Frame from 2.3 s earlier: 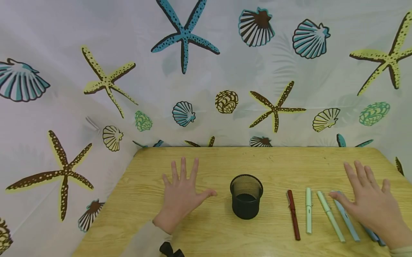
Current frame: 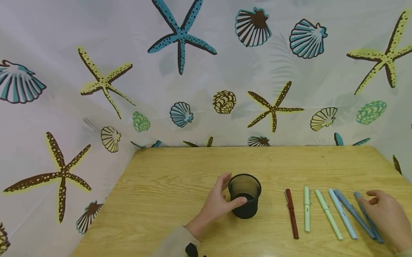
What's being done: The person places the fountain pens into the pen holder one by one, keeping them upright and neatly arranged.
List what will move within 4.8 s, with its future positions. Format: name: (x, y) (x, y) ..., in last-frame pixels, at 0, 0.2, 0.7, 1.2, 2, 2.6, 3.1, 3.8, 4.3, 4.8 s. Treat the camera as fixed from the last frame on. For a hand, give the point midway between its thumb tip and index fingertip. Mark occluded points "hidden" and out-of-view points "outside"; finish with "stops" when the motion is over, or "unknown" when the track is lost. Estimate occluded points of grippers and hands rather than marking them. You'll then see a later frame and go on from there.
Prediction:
dark blue fountain pen: (369, 217) (369, 217) (371, 217) (370, 218) (365, 213) (362, 206) (354, 198) (336, 189) (324, 185) (312, 178)
right hand: (337, 188) (337, 191) (335, 196) (337, 197) (333, 189) (329, 180) (320, 174) (307, 168) (298, 165) (288, 163)

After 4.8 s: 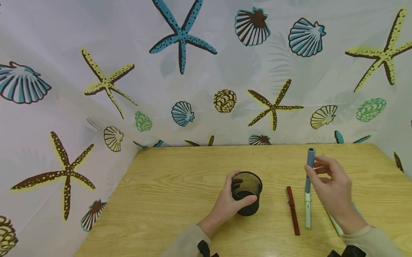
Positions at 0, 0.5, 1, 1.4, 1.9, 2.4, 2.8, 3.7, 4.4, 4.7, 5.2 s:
dark blue fountain pen: (310, 171) (293, 166) (279, 164) (271, 165) (262, 173) (255, 182) (243, 185) stops
right hand: (288, 160) (275, 158) (262, 158) (253, 158) (246, 164) (239, 171) (241, 171) (262, 170) (274, 170) (282, 169) (296, 168)

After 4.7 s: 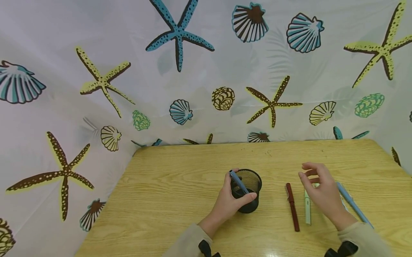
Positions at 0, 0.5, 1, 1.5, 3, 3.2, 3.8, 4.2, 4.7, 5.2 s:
dark blue fountain pen: (355, 206) (355, 206) (355, 206) (355, 206) (355, 206) (353, 206) (354, 205) (356, 204) (356, 200) (351, 195)
right hand: (281, 166) (295, 165) (307, 164) (321, 164) (324, 185) (322, 186) (322, 187) (325, 185) (324, 181) (319, 175)

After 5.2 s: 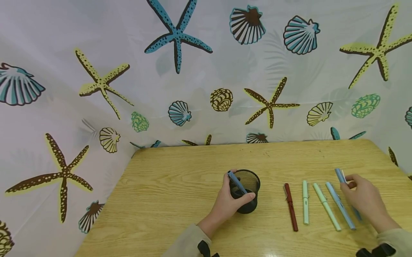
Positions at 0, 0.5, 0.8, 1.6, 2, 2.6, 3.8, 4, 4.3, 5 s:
dark blue fountain pen: (348, 194) (341, 190) (336, 188) (319, 180) (309, 176) (296, 170) (267, 163) (264, 163) (261, 164) (241, 180)
right hand: (317, 175) (311, 171) (307, 169) (295, 166) (287, 164) (277, 160) (252, 155) (249, 155) (245, 155) (245, 162)

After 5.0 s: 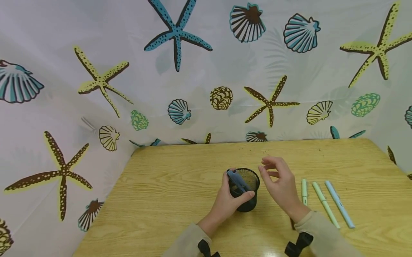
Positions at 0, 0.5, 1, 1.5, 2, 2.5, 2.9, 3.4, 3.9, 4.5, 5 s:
right hand: (244, 161) (254, 162) (262, 164) (273, 165) (284, 165) (294, 166) (301, 167) (305, 173) (310, 181) (310, 184) (310, 185)

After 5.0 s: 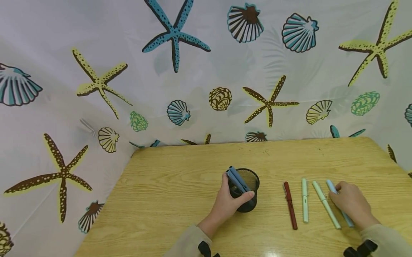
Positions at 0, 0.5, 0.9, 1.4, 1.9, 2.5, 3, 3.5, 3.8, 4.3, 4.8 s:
light blue fountain pen: (340, 203) (341, 200) (338, 194) (331, 187) (321, 184) (311, 178) (297, 174) (280, 169) (274, 166) (263, 163) (254, 171)
right hand: (310, 185) (312, 180) (309, 175) (303, 166) (295, 163) (285, 159) (273, 156) (260, 153) (255, 151) (245, 149) (240, 158)

